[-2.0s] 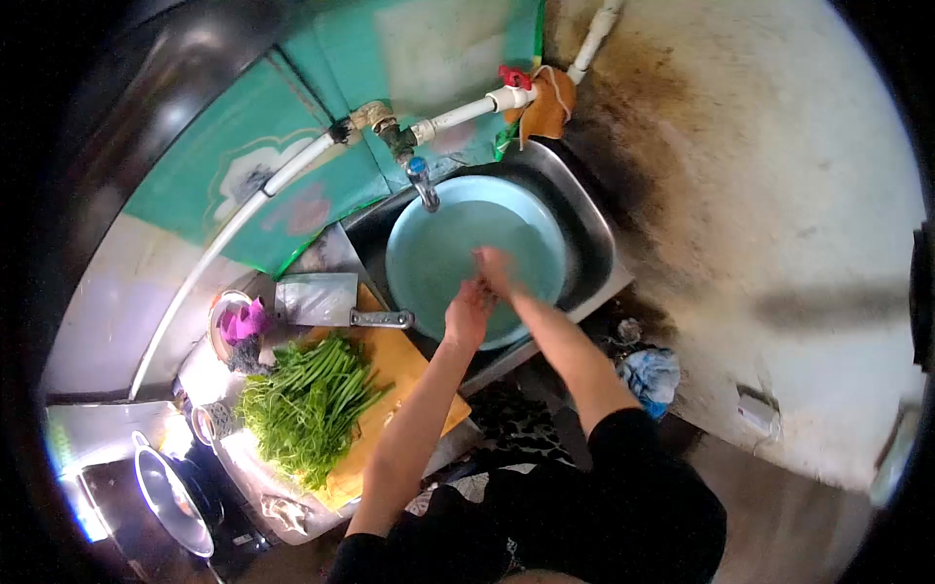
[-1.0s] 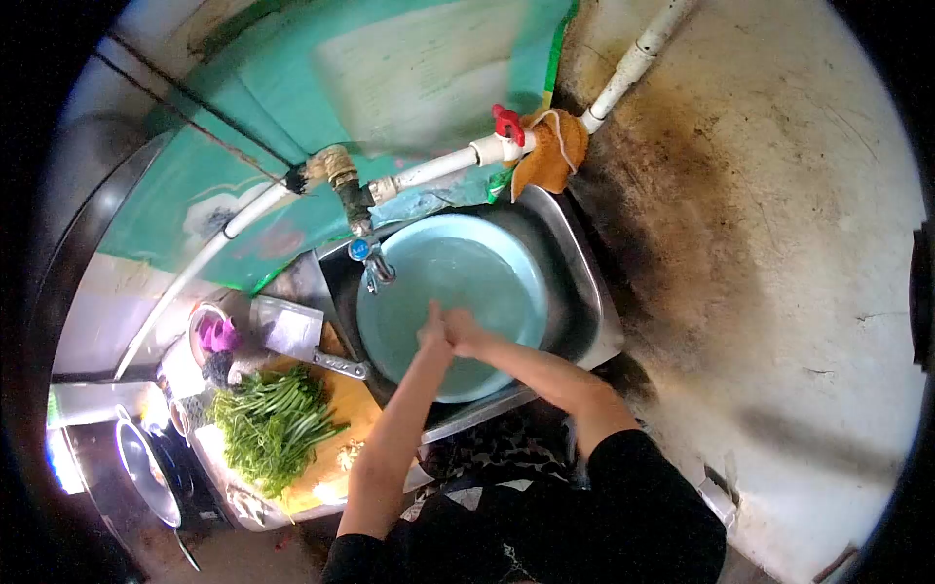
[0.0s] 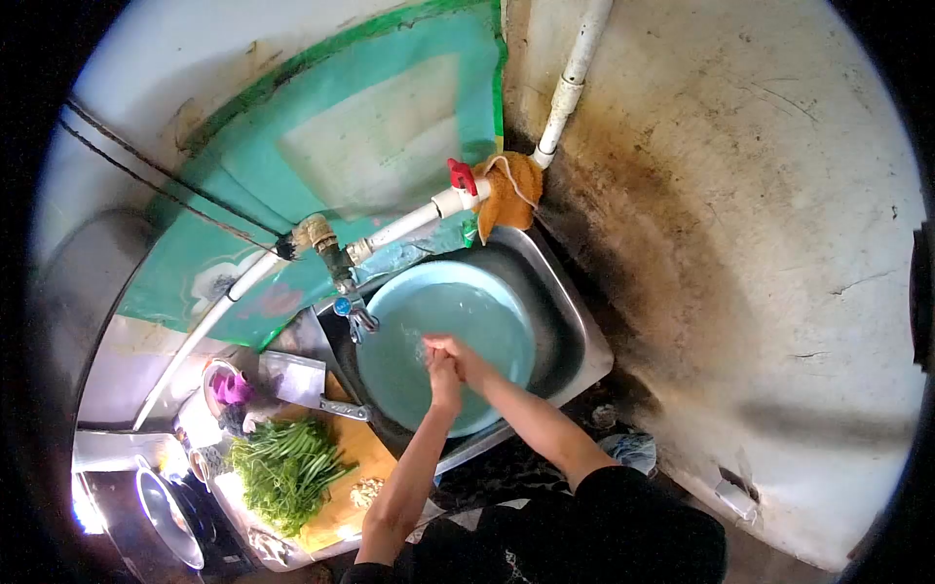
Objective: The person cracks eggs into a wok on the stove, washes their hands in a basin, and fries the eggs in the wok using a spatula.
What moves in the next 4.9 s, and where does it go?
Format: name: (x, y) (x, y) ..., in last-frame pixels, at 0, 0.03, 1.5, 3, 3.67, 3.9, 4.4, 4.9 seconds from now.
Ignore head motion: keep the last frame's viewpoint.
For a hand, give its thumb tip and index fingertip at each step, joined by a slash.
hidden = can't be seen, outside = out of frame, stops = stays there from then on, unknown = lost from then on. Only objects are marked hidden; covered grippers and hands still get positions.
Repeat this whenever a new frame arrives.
long-handled metal spatula: hidden hidden hidden hidden outside outside outside (209, 569)
left hand: (446, 351)/(454, 342) (444, 352)/(453, 342) (488, 194)/(500, 189) unknown
right hand: (427, 344)/(428, 354) (428, 344)/(428, 355) (516, 198)/(536, 177) unknown

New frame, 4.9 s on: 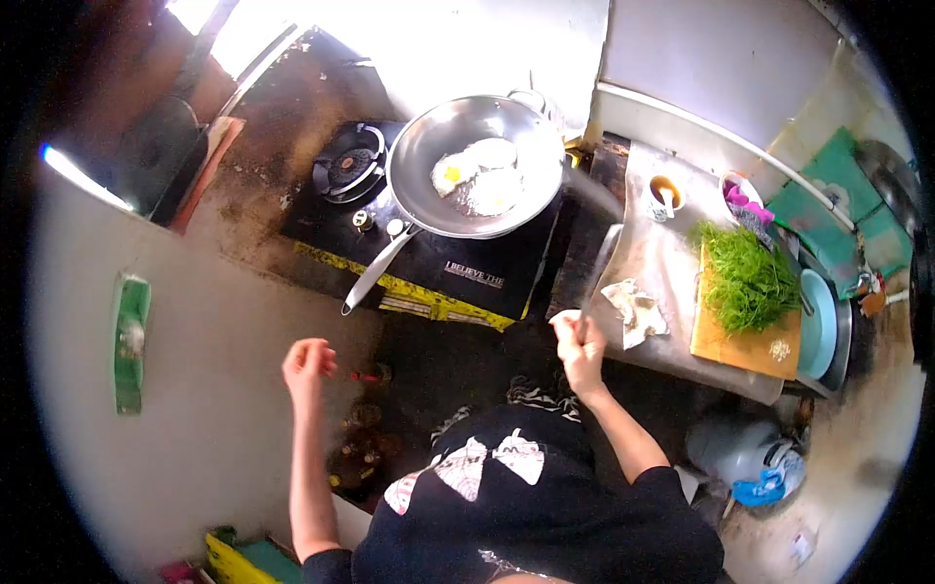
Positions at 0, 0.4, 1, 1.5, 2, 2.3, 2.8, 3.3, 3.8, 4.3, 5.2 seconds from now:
long-handled metal spatula: (602, 255) (615, 419) (500, 484) stops
left hand: (323, 341)/(331, 343) (359, 256)/(360, 245) (394, 233)/(404, 221) (393, 229)/(408, 215) (399, 234)/(408, 222) (395, 235)/(411, 224) (393, 233)/(410, 224) (395, 233)/(404, 220) (396, 232)/(397, 216) stops
right hand: (561, 323)/(556, 327) (542, 409)/(528, 421) (459, 475)/(448, 481) stops

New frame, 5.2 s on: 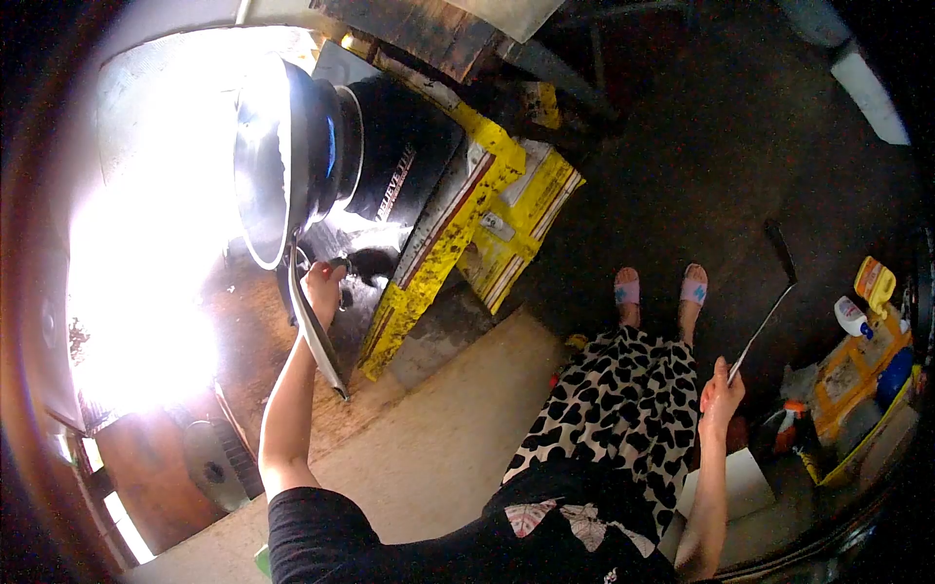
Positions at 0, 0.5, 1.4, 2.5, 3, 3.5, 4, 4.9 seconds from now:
long-handled metal spatula: (768, 314) (775, 316) (827, 352) (788, 16) (779, 7) outside outside hidden
steel wok with long handle: (280, 161) (280, 161) (280, 161) (278, 145) (271, 154) (260, 175) (262, 175) (286, 141)
left hand: (340, 268)/(331, 270) (342, 266)/(333, 268) (448, 381)/(459, 378) (359, 287)/(357, 275) (332, 317)/(331, 309) (299, 358)/(299, 350) (298, 364)/(298, 355) (349, 306)/(347, 294)
right hand: (723, 358)/(719, 378) (726, 361)/(721, 377) (758, 386)/(750, 414) (784, 131)/(805, 171) (754, 125)/(773, 178) (682, 99)/(685, 145) (648, 82)/(632, 70) (662, 51)/(639, 47)

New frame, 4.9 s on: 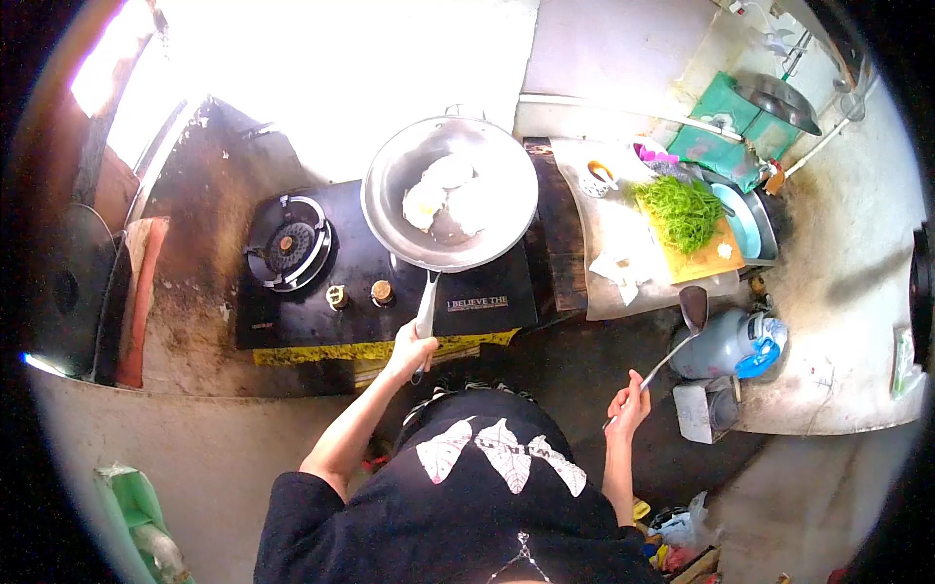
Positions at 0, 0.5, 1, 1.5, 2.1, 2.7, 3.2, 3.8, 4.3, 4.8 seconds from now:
long-handled metal spatula: (669, 355) (667, 356) (666, 359) (673, 367) (685, 355) (671, 259) (666, 271) (432, 308) (384, 293) (379, 290)
left hand: (434, 343)/(432, 333) (430, 341)/(429, 333) (423, 350)/(421, 344) (425, 335)/(422, 341) (375, 367)/(380, 377) (423, 348)/(420, 358) (429, 348)/(421, 347) (487, 318)/(504, 321) (445, 307)/(461, 326) (432, 304)/(447, 323)
right hand: (636, 378)/(632, 373) (636, 377)/(631, 371) (636, 380)/(636, 370) (643, 386)/(646, 376) (660, 385)/(666, 370) (642, 316)/(641, 303) (630, 330)/(630, 318) (518, 383)/(526, 346) (594, 423)/(585, 428) (558, 418)/(550, 422)

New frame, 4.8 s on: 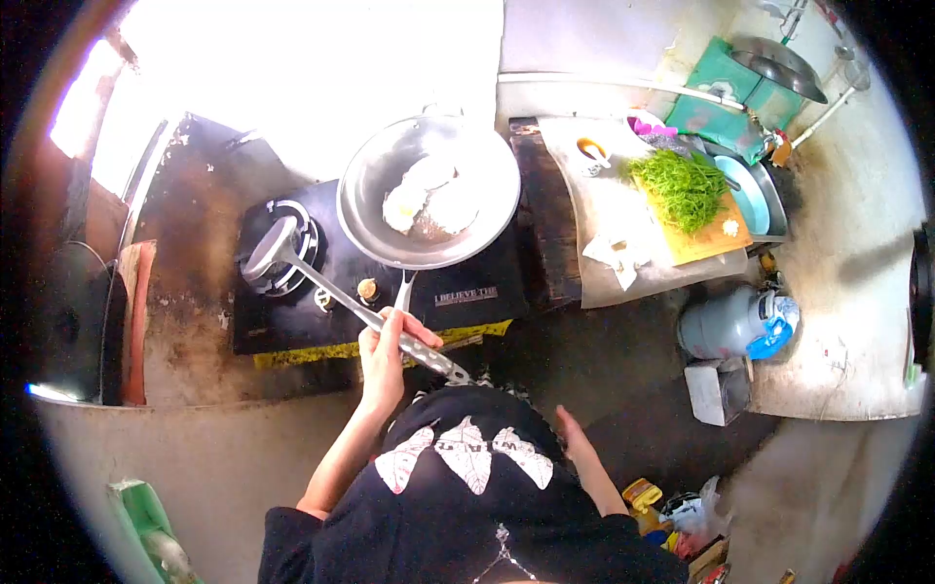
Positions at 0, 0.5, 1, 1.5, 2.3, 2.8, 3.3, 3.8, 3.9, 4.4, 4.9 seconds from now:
long-handled metal spatula: (343, 299) (368, 277) (368, 224) (391, 155) (384, 193) (345, 201) (371, 194) (401, 160) (410, 148) (429, 127) (452, 122)
left hand: (397, 309)/(415, 328) (423, 297)/(437, 318) (397, 254)/(445, 278) (387, 329)/(405, 340) (414, 324)/(422, 348) (416, 324)/(424, 347) (415, 324)/(423, 347) (409, 324)/(417, 346) (404, 325)/(411, 347) (365, 324)/(365, 350) (362, 323)/(361, 349)
right hand: (557, 409)/(549, 413) (528, 355)/(536, 330) (437, 343)/(438, 331) (418, 88)/(430, 98) (384, 128)/(405, 135) (338, 172)/(351, 185) (369, 131)/(380, 145) (404, 157)/(413, 151) (416, 154)/(421, 147) (428, 112)/(434, 106) (446, 89)/(453, 92)

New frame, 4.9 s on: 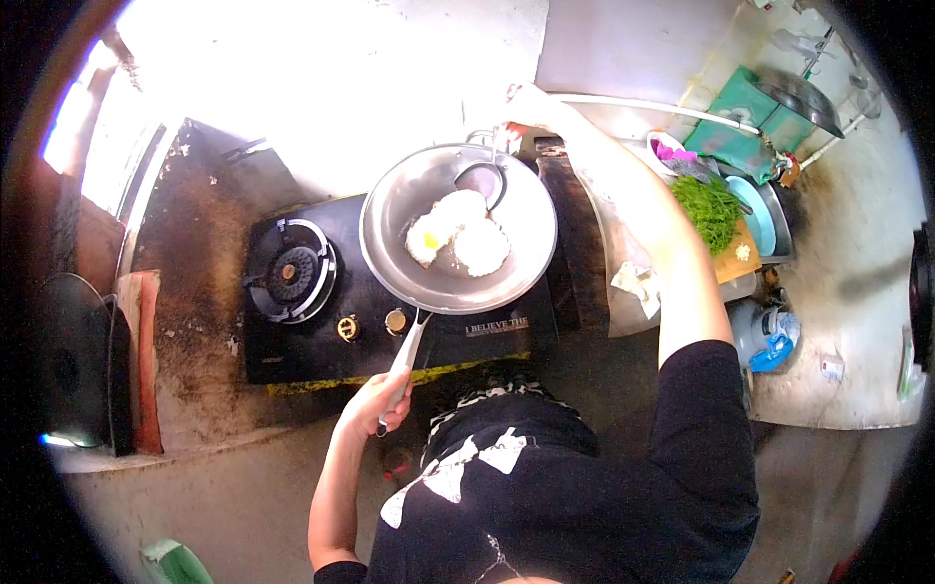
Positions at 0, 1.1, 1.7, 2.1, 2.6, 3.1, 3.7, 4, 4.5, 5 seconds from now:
long-handled metal spatula: (494, 150) (448, 150) (494, 159) (507, 160) (503, 167) (490, 156) (528, 231) (533, 230) (542, 232) (539, 236)
right hand: (490, 114)/(495, 116) (451, 134)/(451, 132) (482, 136)/(483, 136) (512, 124)/(513, 132) (519, 135)/(523, 135) (496, 141)/(494, 143) (557, 253)/(550, 242) (565, 263)/(560, 251) stops

